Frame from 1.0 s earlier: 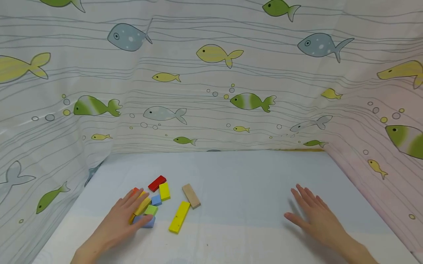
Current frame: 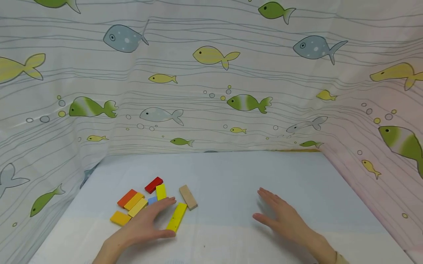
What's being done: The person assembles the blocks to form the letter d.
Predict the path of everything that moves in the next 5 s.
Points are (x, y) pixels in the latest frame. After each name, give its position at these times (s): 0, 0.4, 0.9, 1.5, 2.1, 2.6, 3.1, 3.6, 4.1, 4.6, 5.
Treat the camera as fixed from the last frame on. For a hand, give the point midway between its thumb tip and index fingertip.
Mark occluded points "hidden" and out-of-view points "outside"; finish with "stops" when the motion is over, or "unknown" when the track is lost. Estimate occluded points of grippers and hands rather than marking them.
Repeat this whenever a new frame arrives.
right hand: (254, 203) (242, 203) (228, 201) (213, 200) (199, 199) (189, 197) (184, 196) (182, 197) (183, 198) (186, 199) (189, 199)

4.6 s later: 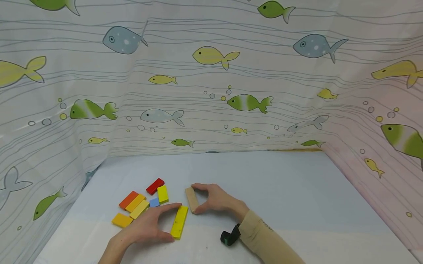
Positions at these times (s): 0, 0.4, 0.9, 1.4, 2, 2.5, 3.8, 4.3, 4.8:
long yellow block: (179, 222) (180, 223) (182, 223) (189, 224) (203, 226) (215, 229) (248, 236) (256, 238) (259, 239)
natural wood block: (192, 199) (194, 200) (202, 201) (213, 199) (226, 197) (235, 197) (255, 201) (258, 203) (259, 202)
right hand: (187, 200) (190, 200) (198, 201) (210, 200) (223, 197) (231, 197) (253, 202) stops

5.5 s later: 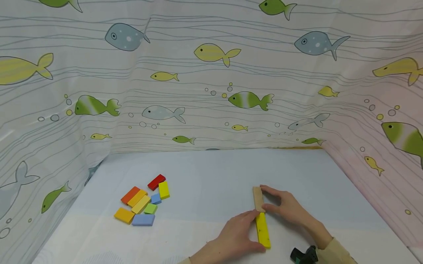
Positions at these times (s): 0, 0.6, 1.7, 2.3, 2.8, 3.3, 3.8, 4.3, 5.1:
left hand: (261, 232) (261, 230) (260, 230) (260, 228) (250, 218) (221, 199) (196, 186) (186, 183) (167, 185)
right hand: (257, 197) (257, 197) (258, 200) (258, 206) (257, 208) stops

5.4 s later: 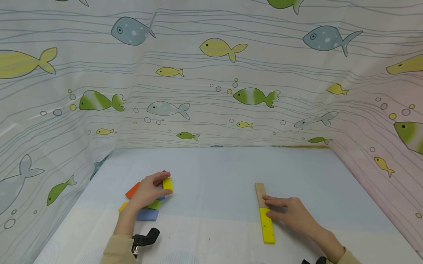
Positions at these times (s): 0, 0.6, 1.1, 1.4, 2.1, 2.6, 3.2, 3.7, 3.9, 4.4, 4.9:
short yellow block: (168, 184) (168, 185) (168, 185) (168, 185) (168, 185) (169, 185) (169, 185) (170, 185) (172, 184) (186, 185) (197, 185)
left hand: (166, 183) (162, 186) (163, 185) (163, 185) (163, 185) (163, 185) (163, 185) (164, 185) (167, 184) (180, 184) (192, 185)

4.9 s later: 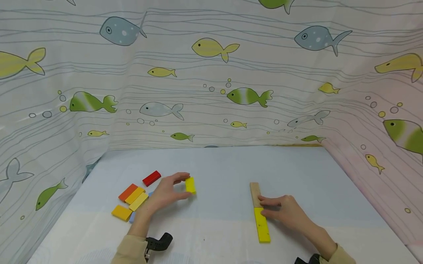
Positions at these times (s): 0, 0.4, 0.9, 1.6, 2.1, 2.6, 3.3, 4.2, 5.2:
short yellow block: (190, 186) (199, 185) (214, 182) (238, 178) (248, 175) (253, 172) stops
left hand: (186, 185) (194, 185) (210, 183) (235, 178) (246, 174) (250, 172) stops

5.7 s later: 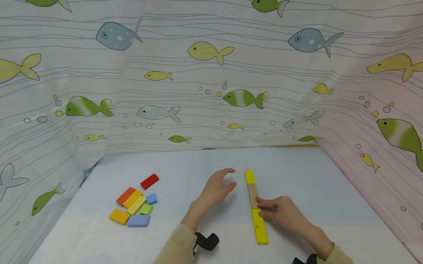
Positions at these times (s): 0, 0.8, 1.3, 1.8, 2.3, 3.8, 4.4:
left hand: (231, 178) (183, 189) (151, 186) (124, 189) (120, 192) (122, 200) (121, 198)

